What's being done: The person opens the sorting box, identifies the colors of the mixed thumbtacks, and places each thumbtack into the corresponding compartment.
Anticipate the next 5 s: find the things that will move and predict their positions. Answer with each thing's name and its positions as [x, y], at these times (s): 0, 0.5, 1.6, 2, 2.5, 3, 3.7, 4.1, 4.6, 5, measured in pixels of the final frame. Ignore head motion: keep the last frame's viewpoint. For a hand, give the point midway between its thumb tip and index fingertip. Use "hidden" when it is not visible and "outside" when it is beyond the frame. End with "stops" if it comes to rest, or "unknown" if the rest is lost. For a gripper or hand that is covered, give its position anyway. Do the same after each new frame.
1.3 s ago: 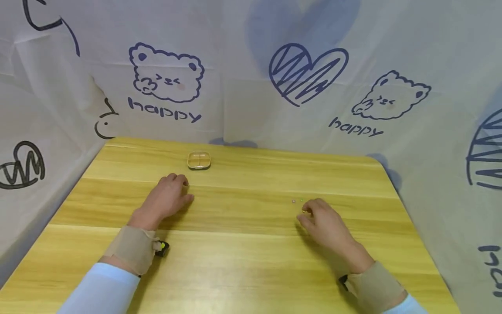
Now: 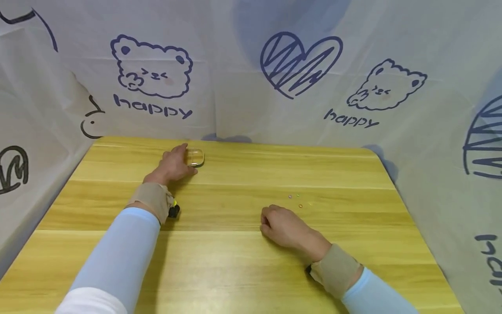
yellow sorting box with clear lid: [194, 158] [198, 163] [229, 189] [240, 202] [248, 207] [247, 207] [247, 209] stops
left hand: [193, 157] [197, 162] [228, 188] [237, 199] [245, 203] [244, 204] [245, 208] stops
right hand: [261, 222] [260, 222] [260, 222] [259, 221] [253, 206] [248, 204] [251, 208] [246, 210] stops

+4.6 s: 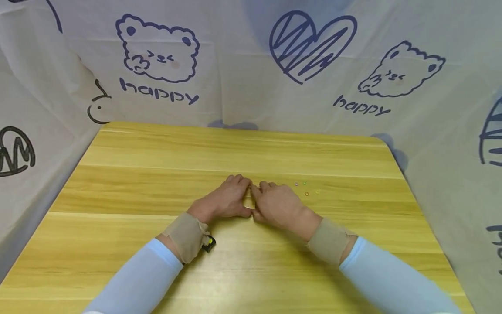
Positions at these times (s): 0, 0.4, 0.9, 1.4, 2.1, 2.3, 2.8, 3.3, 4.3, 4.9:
right hand: [252, 197] [253, 199] [257, 191] [263, 190] [262, 182] [262, 180] [262, 173] [263, 170] [301, 170] [311, 178]

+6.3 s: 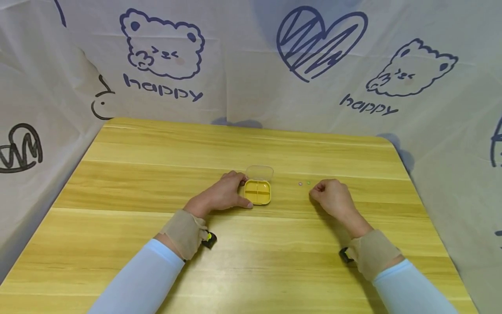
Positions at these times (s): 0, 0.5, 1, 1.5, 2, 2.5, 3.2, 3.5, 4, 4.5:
red thumbtack: [311, 194] [310, 194] [311, 193] [305, 183] [295, 180] [294, 179] [295, 180] [294, 179] [280, 173] [271, 170]
right hand: [307, 191] [307, 191] [308, 190] [302, 182] [292, 182] [290, 181] [290, 181] [290, 180] [279, 174] [269, 170]

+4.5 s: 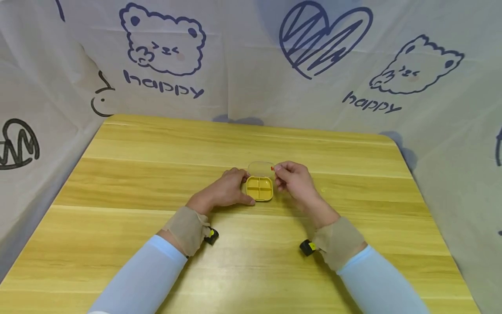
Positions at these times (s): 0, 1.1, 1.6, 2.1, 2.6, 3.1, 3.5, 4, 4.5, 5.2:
red thumbtack: [272, 168] hidden hidden hidden [253, 186] stops
right hand: [271, 169] [255, 182] [254, 182] [254, 182] [275, 176] [303, 172] [320, 176] [319, 187] [319, 190] [318, 183]

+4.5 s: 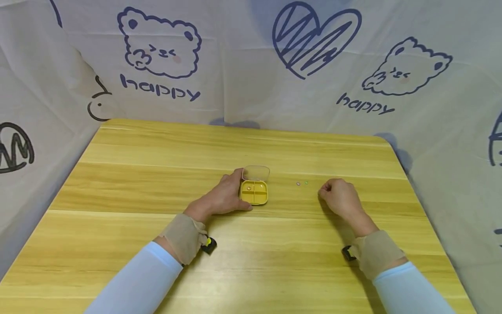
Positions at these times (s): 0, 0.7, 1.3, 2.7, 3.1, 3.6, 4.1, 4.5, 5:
yellow thumbtack: [319, 192] [317, 187] [303, 175] [303, 172] [303, 173] [292, 169] [271, 177] [266, 182] [262, 187]
right hand: [316, 190] [314, 184] [299, 176] [298, 174] [297, 175] [291, 171] [269, 178] [264, 182] [261, 184]

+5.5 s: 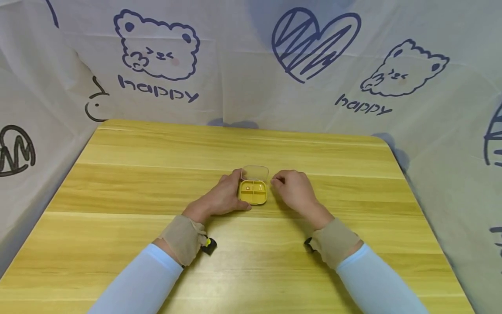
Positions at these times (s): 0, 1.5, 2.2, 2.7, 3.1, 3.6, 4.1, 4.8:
purple thumbtack: hidden [296, 184] [297, 186] [297, 186] [297, 186] [295, 182] [289, 178] [285, 181]
right hand: [270, 179] [293, 181] [295, 183] [295, 184] [295, 183] [293, 179] [287, 178] [283, 180]

